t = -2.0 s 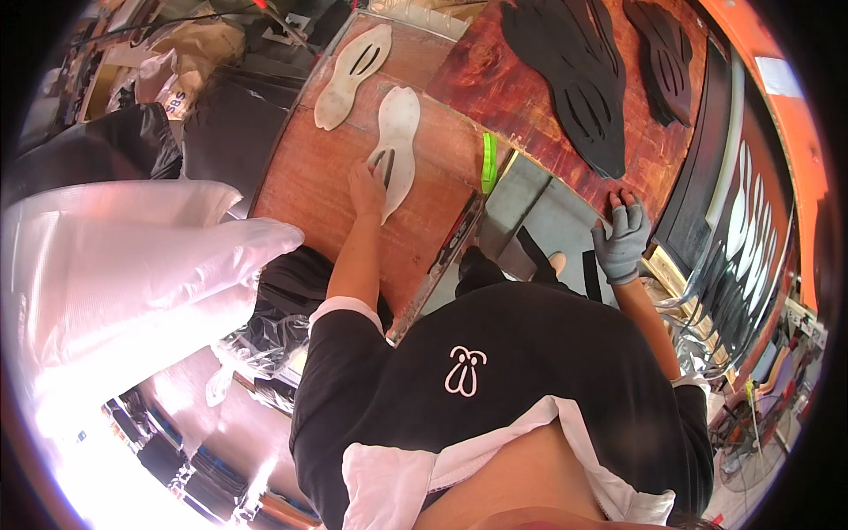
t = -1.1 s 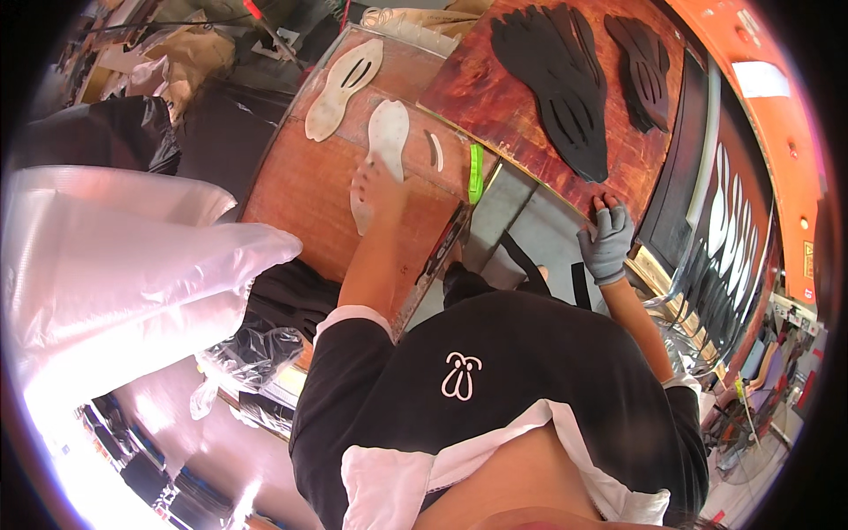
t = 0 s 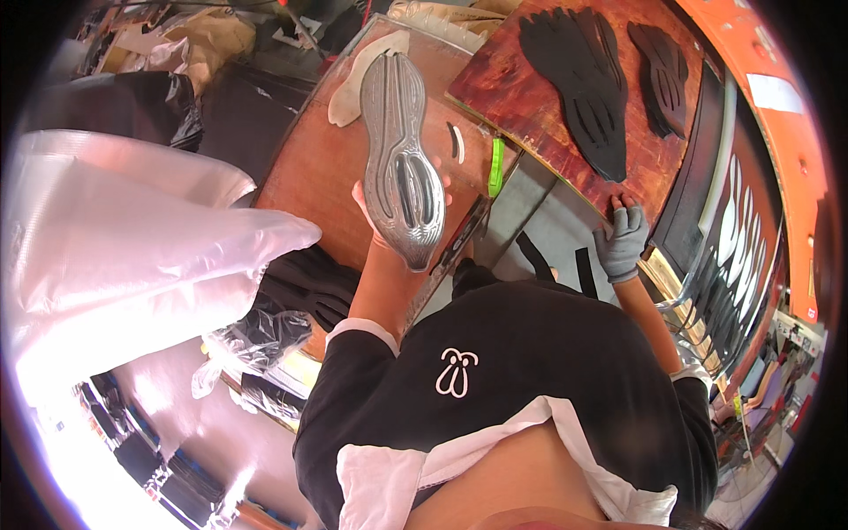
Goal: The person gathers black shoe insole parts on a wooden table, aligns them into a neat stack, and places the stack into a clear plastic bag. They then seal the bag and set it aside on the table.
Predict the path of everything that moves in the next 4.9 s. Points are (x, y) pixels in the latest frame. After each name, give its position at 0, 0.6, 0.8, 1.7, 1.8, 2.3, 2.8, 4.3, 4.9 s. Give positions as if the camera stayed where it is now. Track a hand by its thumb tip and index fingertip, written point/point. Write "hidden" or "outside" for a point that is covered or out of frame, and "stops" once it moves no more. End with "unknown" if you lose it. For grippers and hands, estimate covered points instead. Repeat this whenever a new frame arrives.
sole-shaped metal cutting die with white back: (399, 159) (464, 121) (469, 123) (469, 138) (470, 139) (458, 158) (376, 174) (384, 163) (384, 163)
small curved white strip: (460, 143) (460, 143) (460, 143) (460, 143) (460, 143) (460, 143) (460, 143) (571, 221) (674, 235)
small curved black strip: (452, 140) (452, 140) (452, 140) (452, 140) (452, 140) (452, 140) (452, 140) hidden (653, 206)
left hand: (352, 180)/(415, 149) (382, 162)/(510, 145) (386, 163)/(508, 141) (413, 168)/(510, 141) (405, 170)/(507, 143) (414, 188)/(476, 163) (395, 192)/(366, 165) (540, 220)/(537, 212) (652, 236)/(648, 237)
right hand: (604, 226)/(615, 198) (541, 220)/(553, 179) (505, 214)/(508, 161) (494, 184)/(510, 187) (489, 187)/(509, 190) (479, 203)/(487, 184) (509, 260)/(508, 245) (575, 249)/(571, 235) (673, 303)/(677, 281)

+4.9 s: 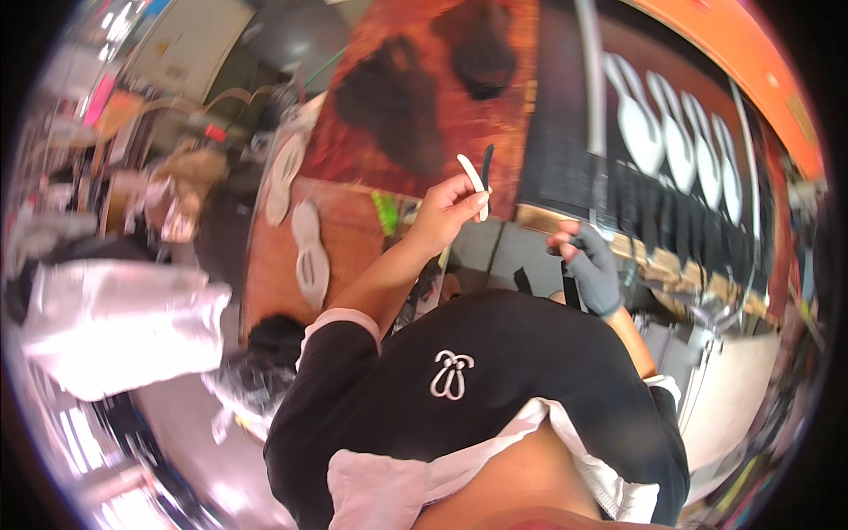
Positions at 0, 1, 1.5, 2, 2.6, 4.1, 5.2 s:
small curved white strip: (474, 182) (339, 183) (347, 206) (556, 198) (718, 245) hidden hidden
small curved black strip: (486, 167) (409, 179) (360, 189) hidden hidden hidden hidden
left hand: (483, 196)/(486, 199) (344, 183)/(346, 187) (369, 212)/(373, 202) (577, 218)/(581, 207) (729, 267)/(732, 242) (369, 308)/(372, 309) (401, 301)/(397, 288)
right hand: (564, 248)/(560, 222) (213, 404)/(169, 377) (361, 217)/(369, 174) (758, 239)/(754, 238) (736, 268)/(732, 244) (485, 266)/(469, 248) outside

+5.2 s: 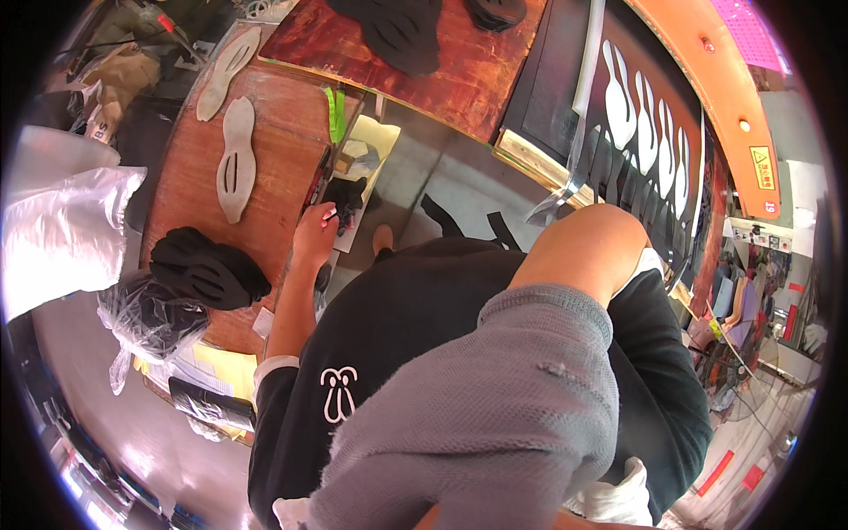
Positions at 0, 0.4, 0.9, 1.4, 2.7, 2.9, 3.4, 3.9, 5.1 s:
large stack of black insole pieces: (398, 29) (398, 29) (398, 29) (398, 29) (387, 6) (388, 2) outside (413, 7) (428, 38)
left hand: (334, 220)/(332, 205) (345, 219)/(343, 204) (350, 218)/(348, 204) (366, 218)/(363, 206) (372, 40)/(355, 34) (371, 40)/(360, 32) (384, 18)/outside (400, 26)/(416, 6) (417, 58)/(432, 46)
right hand: outside outside outside outside (397, 33)/(417, 35) (388, 26)/(412, 14) (420, 11)/outside (442, 48)/(455, 35) (453, 80)/(484, 71)

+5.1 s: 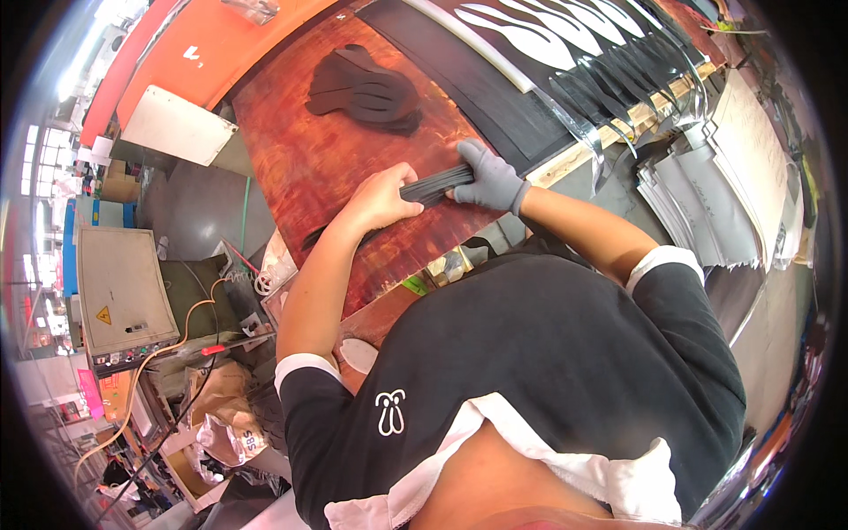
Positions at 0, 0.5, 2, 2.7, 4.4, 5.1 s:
large stack of black insole pieces: (404, 195) (407, 198) (347, 123) (371, 105) (399, 168) (397, 168)
small stack of black insole pieces: (363, 90) (363, 90) (363, 90) (363, 90) (400, 147) (398, 142)
left hand: (417, 212)/(409, 190) (409, 206)/(403, 180) (295, 109)/(288, 79) (360, 107)/(340, 115) (396, 172)/(393, 143) (377, 163)/(385, 150)
right hand: (452, 192)/(455, 158) (468, 131)/(459, 135) (371, 125)/(373, 113) (389, 102)/(405, 114) (461, 176)/(441, 124) (465, 180)/(448, 140)

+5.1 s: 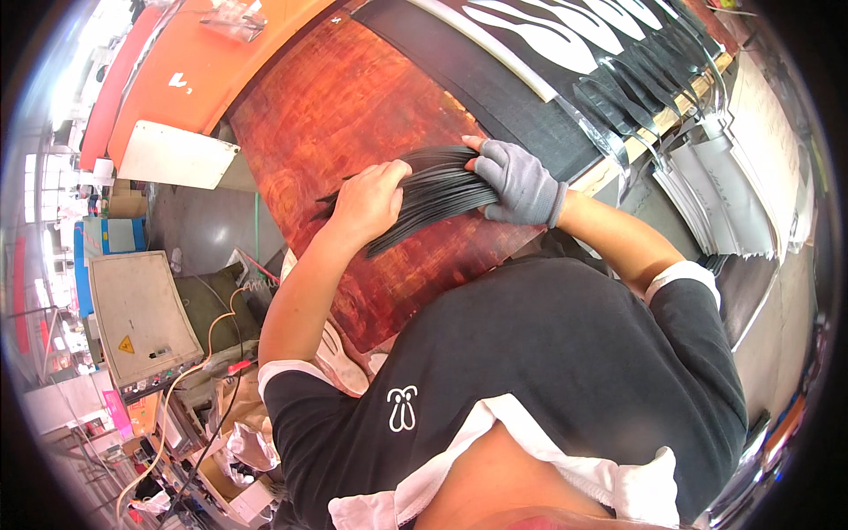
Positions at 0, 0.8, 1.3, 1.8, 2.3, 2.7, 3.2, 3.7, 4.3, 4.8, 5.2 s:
large stack of black insole pieces: (417, 196) (425, 203) (422, 188) (422, 195) (424, 209) (427, 189) (435, 191) (443, 176) (441, 184) (421, 182) (433, 190)
small stack of black insole pieces: (417, 172) (422, 163) (414, 146) (418, 148) (421, 168) (425, 155) (434, 175) (437, 154) (433, 173) (413, 168) (428, 176)
left hand: (396, 191)/(403, 176) (415, 193)/(415, 177) (408, 192)/(406, 181) (408, 192)/(399, 144) (416, 197)/(409, 176) (439, 190)/(417, 151) (449, 224)/(427, 152) (440, 212)/(430, 155) (441, 204)/(438, 153) (410, 211)/(394, 165) (429, 214)/(414, 149)
right hand: (490, 205)/(471, 166) (486, 207)/(470, 158) (483, 201)/(467, 151) (488, 209)/(472, 167) (487, 218)/(477, 163) (487, 208)/(476, 146) (477, 196)/(474, 149) (505, 133)/(499, 117) (459, 171)/(456, 149) (471, 191)/(453, 149) (469, 192)/(459, 131)

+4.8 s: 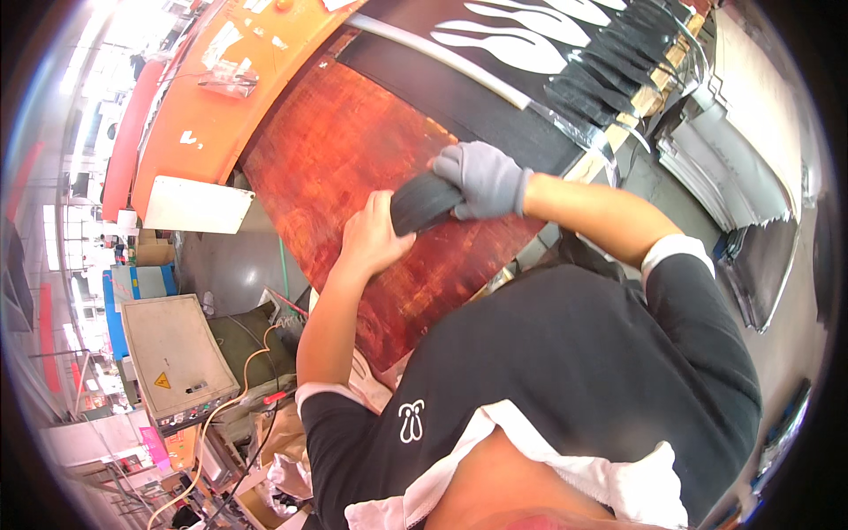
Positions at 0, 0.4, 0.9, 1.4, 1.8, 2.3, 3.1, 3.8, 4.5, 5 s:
large stack of black insole pieces: (413, 207) (427, 213) (431, 199) (419, 221) (405, 227) (408, 225) (409, 221) (411, 220) (409, 227) (410, 228)
small stack of black insole pieces: (409, 195) (425, 200) (428, 186) (418, 208) (399, 214) stops
left hand: (409, 235)/(388, 194) (429, 235)/(405, 177) (434, 231)/(406, 184) (440, 233)/(417, 188) (398, 264)/(376, 218) (399, 253)/(381, 205) (393, 235)/(380, 216) (425, 247)/(409, 226) (377, 253)/(370, 253) (361, 246)/(360, 248)
right hand: (461, 208)/(436, 172) (459, 209)/(440, 154) (462, 168)/(457, 132) (460, 221)/(434, 186) (459, 224)/(437, 182) (465, 223)/(446, 183) (467, 218)/(444, 172) (468, 223)/(444, 178) stops

